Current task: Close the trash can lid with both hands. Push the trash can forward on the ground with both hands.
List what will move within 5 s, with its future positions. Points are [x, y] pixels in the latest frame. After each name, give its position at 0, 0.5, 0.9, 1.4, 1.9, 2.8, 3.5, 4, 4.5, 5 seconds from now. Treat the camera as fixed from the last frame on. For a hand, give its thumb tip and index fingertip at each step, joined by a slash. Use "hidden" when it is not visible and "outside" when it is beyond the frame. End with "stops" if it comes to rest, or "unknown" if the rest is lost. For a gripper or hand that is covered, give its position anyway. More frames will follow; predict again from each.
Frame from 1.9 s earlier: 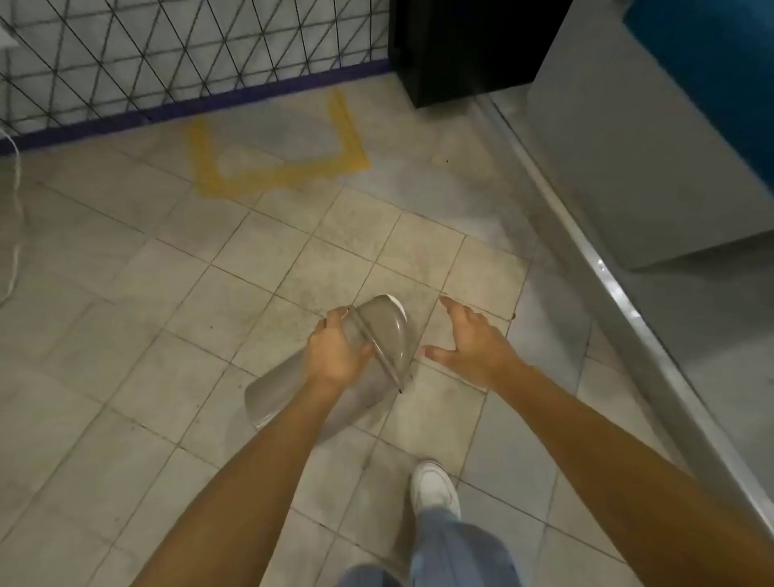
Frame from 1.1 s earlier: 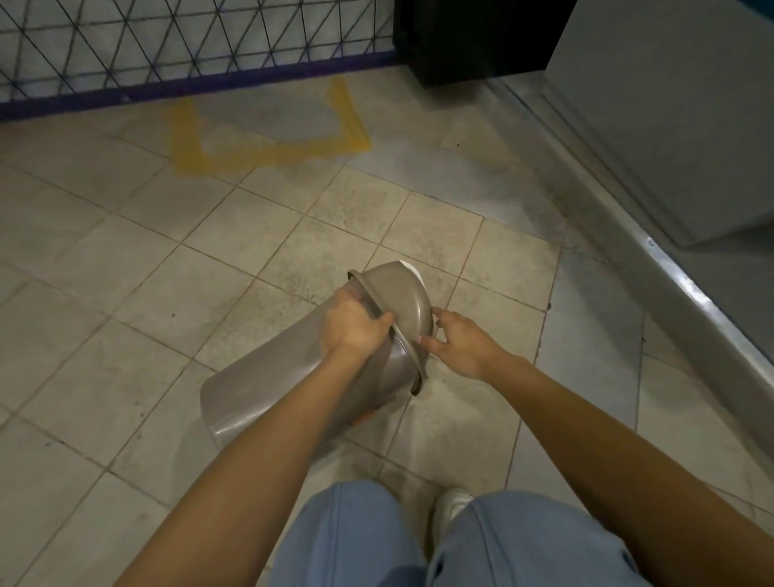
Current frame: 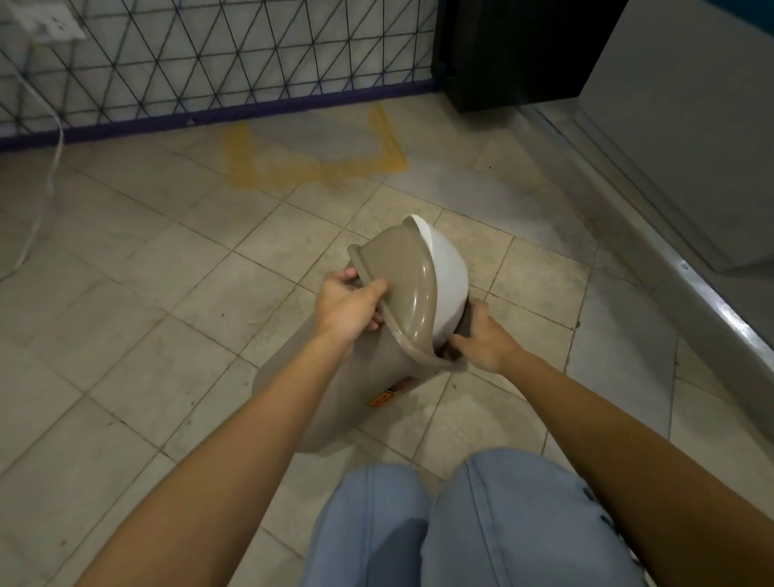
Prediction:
beige trash can with white swing lid: [369, 333] [371, 330] [379, 312] [369, 313] [365, 314] [364, 294] [358, 253] [357, 203] [333, 159] [330, 138]
left hand: [382, 282]/[360, 269] [346, 286]/[337, 278] [315, 292]/[311, 283] [289, 303]/[293, 293] [285, 310]/[279, 297] [357, 348]/[283, 262] [347, 303]/[282, 232] [345, 248]/[291, 186] [325, 203]/[274, 148] [325, 180]/[274, 131]
right hand: [446, 336]/[466, 298] [439, 339]/[446, 339] [443, 323]/[448, 322] [418, 332]/[435, 312] [405, 356]/[442, 259] [393, 343]/[430, 224] [385, 304]/[416, 192] [381, 243]/[411, 157] [357, 198]/[384, 121] [354, 179]/[383, 112]

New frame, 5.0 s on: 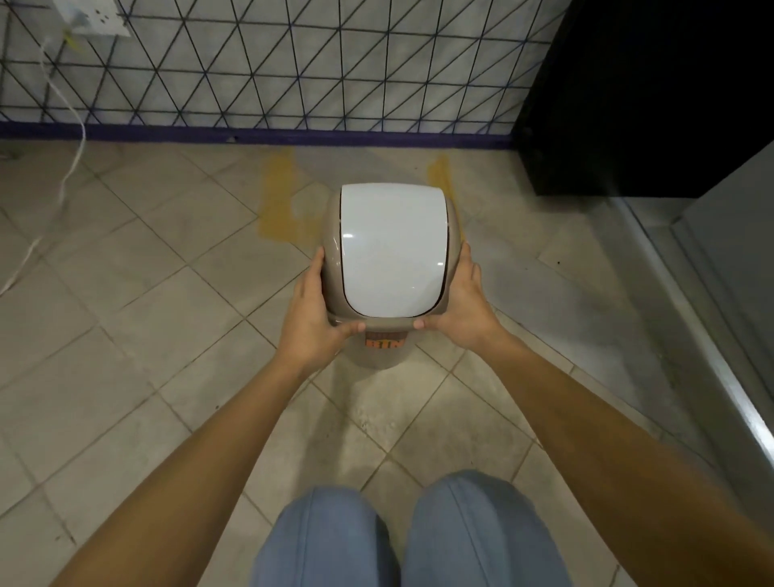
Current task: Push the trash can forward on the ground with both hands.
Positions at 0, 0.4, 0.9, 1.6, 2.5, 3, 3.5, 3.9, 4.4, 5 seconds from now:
beige trash can with white swing lid: [391, 274] [386, 234] [387, 214] [370, 183] [365, 158] [364, 145] [365, 123] [362, 104] [361, 85] [363, 68]
left hand: [372, 323]/[320, 246] [367, 279]/[319, 211] [363, 251]/[324, 202] [342, 215]/[304, 184] [338, 185]/[303, 153] [335, 166]/[308, 134] [342, 150]/[314, 117] [339, 132]/[317, 100] [340, 118]/[315, 63] [344, 97]/[323, 48]
right hand: [410, 326]/[464, 240] [405, 281]/[455, 202] [412, 257]/[442, 206] [397, 219]/[425, 187] [392, 195]/[420, 162] [390, 176]/[416, 143] [387, 157]/[412, 123] [385, 137]/[408, 107] [385, 118]/[408, 65] [388, 98]/[406, 47]

